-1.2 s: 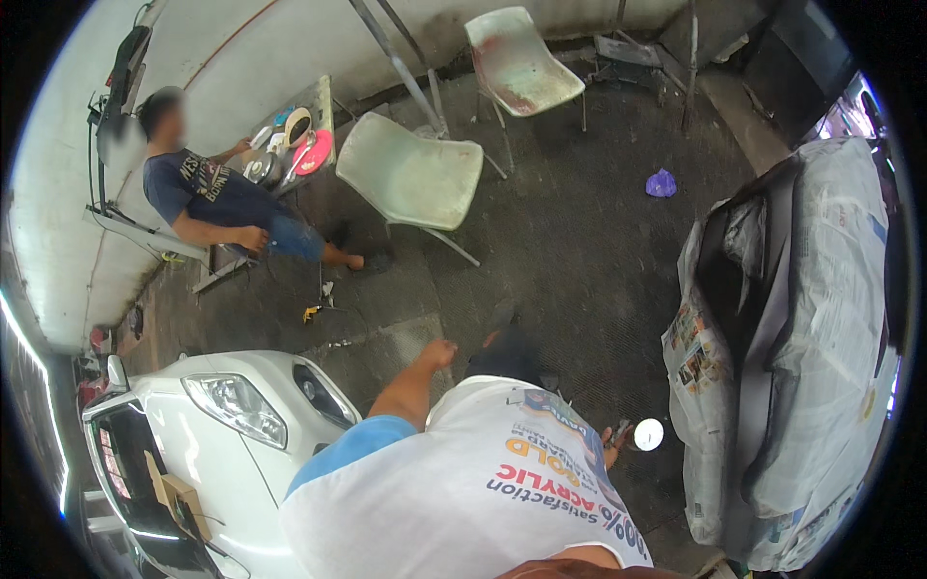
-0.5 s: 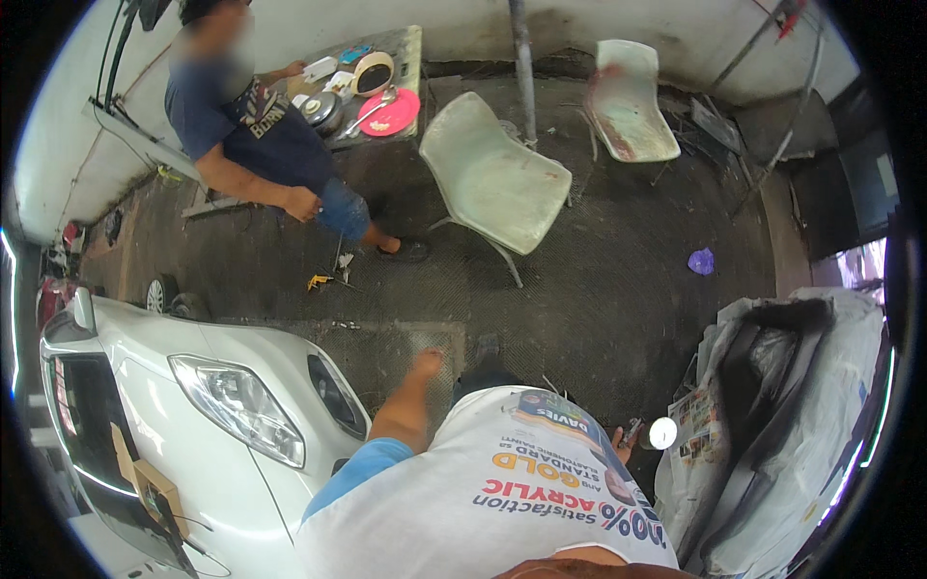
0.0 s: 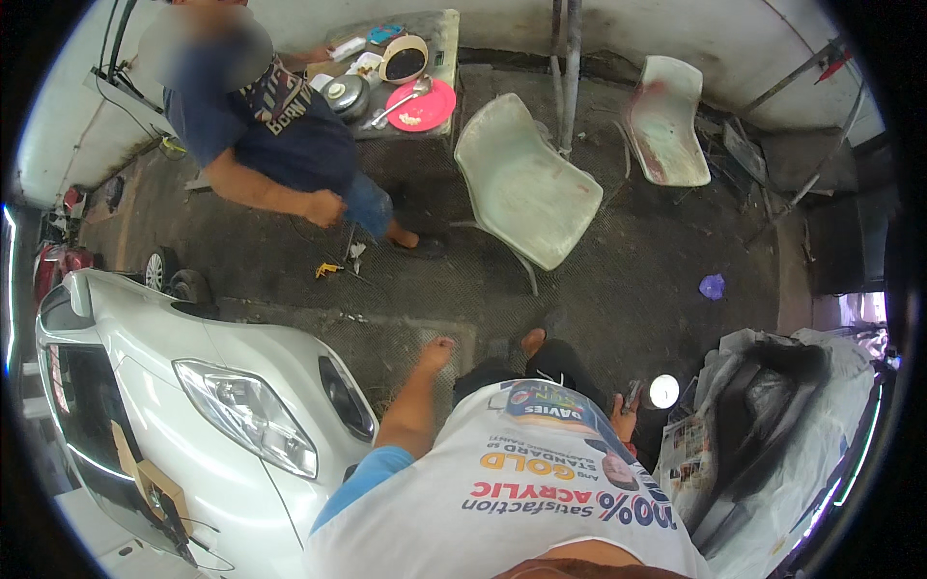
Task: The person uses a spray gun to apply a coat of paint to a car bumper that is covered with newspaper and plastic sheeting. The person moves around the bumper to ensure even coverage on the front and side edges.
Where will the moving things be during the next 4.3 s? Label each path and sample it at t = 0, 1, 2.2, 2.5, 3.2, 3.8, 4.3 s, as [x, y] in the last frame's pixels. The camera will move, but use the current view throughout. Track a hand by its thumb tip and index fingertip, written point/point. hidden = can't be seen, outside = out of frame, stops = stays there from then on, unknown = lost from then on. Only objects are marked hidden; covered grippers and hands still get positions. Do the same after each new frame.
paint spray gun with metal cup: [653, 392] [678, 325] [580, 278] [585, 312] [606, 397] [700, 507] [729, 502]
left hand: [451, 344]/[448, 343] [492, 213]/[481, 215] [452, 127]/[431, 90] [388, 305]/[387, 301] [532, 300]/[534, 292] [631, 475]/[626, 477] [701, 461]/[692, 468]
right hand: [618, 396]/[640, 385] [645, 316]/[666, 315] [538, 281]/[567, 263] [543, 308]/[572, 295] [581, 396]/[588, 393] [694, 493]/[706, 489] [736, 489]/[731, 476]

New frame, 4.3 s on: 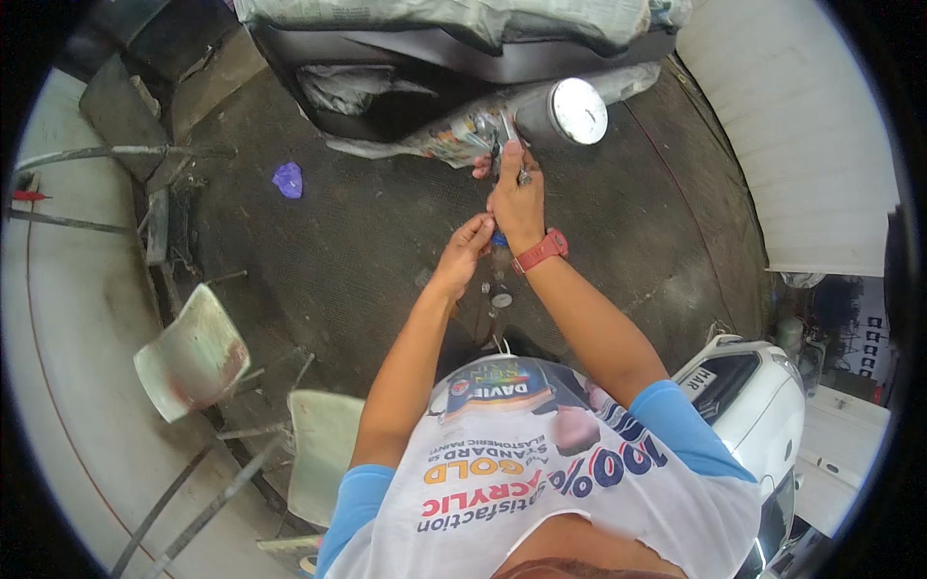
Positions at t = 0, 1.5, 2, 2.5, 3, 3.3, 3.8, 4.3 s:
paint spray gun with metal cup: [539, 126] [432, 123] [456, 139] [343, 122] [436, 161] [419, 167] [517, 148] [552, 287]
left hand: [489, 219]/[505, 221] [379, 370]/[384, 371] [408, 340]/[410, 343] [416, 375]/[419, 380] [418, 355]/[420, 360] [430, 339]/[429, 338] [479, 372]/[476, 361] [456, 380]/[448, 375]
right hand: [511, 141]/[491, 143] [406, 143]/[415, 129] [431, 157]/[440, 143] [327, 146]/[337, 131] [416, 177]/[423, 159] [399, 191]/[403, 176] [493, 174]/[498, 148] [528, 307]/[536, 281]

